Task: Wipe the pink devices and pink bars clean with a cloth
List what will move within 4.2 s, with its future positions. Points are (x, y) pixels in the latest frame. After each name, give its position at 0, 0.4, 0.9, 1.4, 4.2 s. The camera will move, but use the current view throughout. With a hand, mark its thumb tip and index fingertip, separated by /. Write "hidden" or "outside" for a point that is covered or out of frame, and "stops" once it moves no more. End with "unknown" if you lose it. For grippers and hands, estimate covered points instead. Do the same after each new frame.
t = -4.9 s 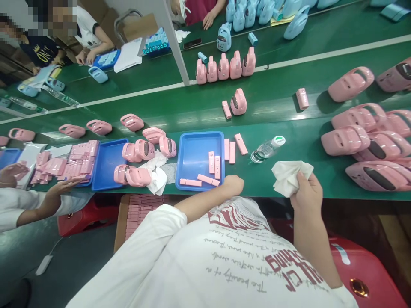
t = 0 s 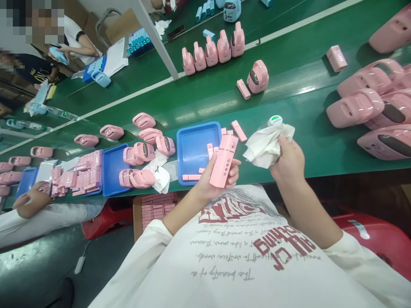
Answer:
white cloth: (266, 145) (255, 151) (244, 156) (237, 159) hidden
pink bar: (223, 161) (233, 169) (236, 139) (236, 144) (236, 144)
left hand: (218, 149)/(237, 164) (231, 165)/(233, 162) (189, 180)/(192, 174) (194, 175)/(191, 170) unknown
right hand: (279, 133)/(274, 132) (227, 172)/(228, 164) (235, 146)/(242, 141) (233, 154)/(234, 151) (259, 164)/(258, 168)

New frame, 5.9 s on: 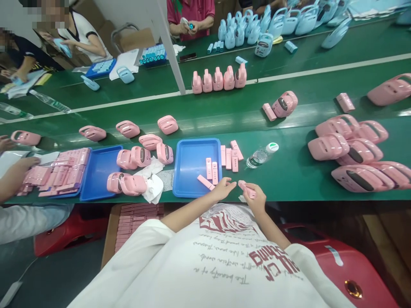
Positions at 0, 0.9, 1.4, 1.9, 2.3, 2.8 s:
white cloth: (243, 198) hidden hidden hidden (227, 119) (221, 112)
pink bar: (247, 190) (207, 181) (202, 171) (207, 141) (203, 121) (215, 118)
pink device with handle: (360, 180) (360, 180) (290, 147) (247, 126) (223, 115) (224, 114)
left hand: (236, 182)/(234, 181) (197, 161)/(215, 169) (197, 152)/(210, 150) (206, 132)/(208, 134) (199, 114)/(198, 116) (180, 123)/(178, 132)

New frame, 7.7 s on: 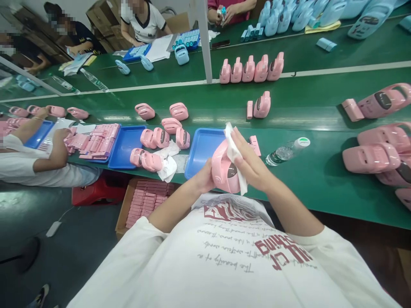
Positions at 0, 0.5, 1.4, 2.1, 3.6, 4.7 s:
white cloth: (235, 156) (247, 157) (205, 153) (227, 151) (223, 155) (250, 162)
pink device with handle: (225, 168) (233, 172) (201, 148) (211, 156) (210, 147) (220, 111)
left hand: (222, 153)/(238, 154) (221, 150)/(237, 164) (189, 147)/(204, 148) (199, 153)/(210, 153) (196, 141)/(210, 147) (221, 112)/(219, 113)
right hand: (235, 159)/(228, 133) (236, 151)/(231, 147) (193, 170)/(188, 159) (226, 135)/(213, 140) (221, 141)/(219, 145) (247, 163)/(252, 162)

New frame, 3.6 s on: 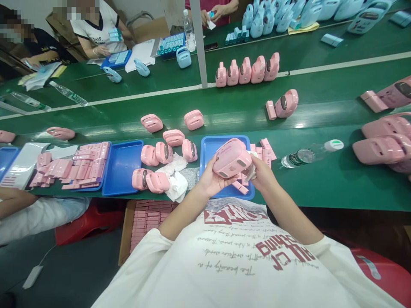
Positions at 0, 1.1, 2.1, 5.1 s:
white cloth: (251, 168) (266, 166) (234, 121) (248, 148)
pink bar: (267, 160) (265, 153) (249, 111) (249, 111)
pink device with handle: (232, 159) (226, 103) (239, 107) (239, 107)
pink device with handle: (194, 120) (194, 120) (194, 111) (235, 174)
left hand: (216, 155)/(231, 159) (228, 117)/(225, 119) (189, 119)/(193, 116) (237, 193)/(228, 161)
right hand: (248, 152)/(242, 156) (264, 168)/(268, 166) (231, 114)/(231, 117) (242, 148)/(239, 148)

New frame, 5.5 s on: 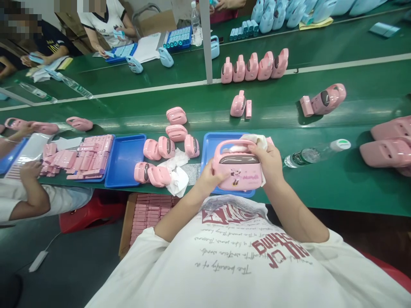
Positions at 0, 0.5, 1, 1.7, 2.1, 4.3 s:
white cloth: (258, 145) (259, 150) (239, 149) (271, 171) (298, 181) (223, 166)
pink device with handle: (238, 167) (230, 158) (224, 164) (255, 184) (282, 179) (290, 175)
pink device with handle: (176, 115) (176, 115) (176, 115) (176, 115) (184, 115) hidden
left hand: (231, 172)/(230, 157) (212, 150)/(233, 165) (217, 153)/(236, 150) (254, 188)/(253, 177) (202, 124)/(198, 115) unknown
right hand: (248, 144)/(244, 142) (260, 168)/(243, 155) (226, 178)/(218, 164) (261, 169)/(259, 169) (286, 179)/(294, 186) (239, 180)/(228, 165)

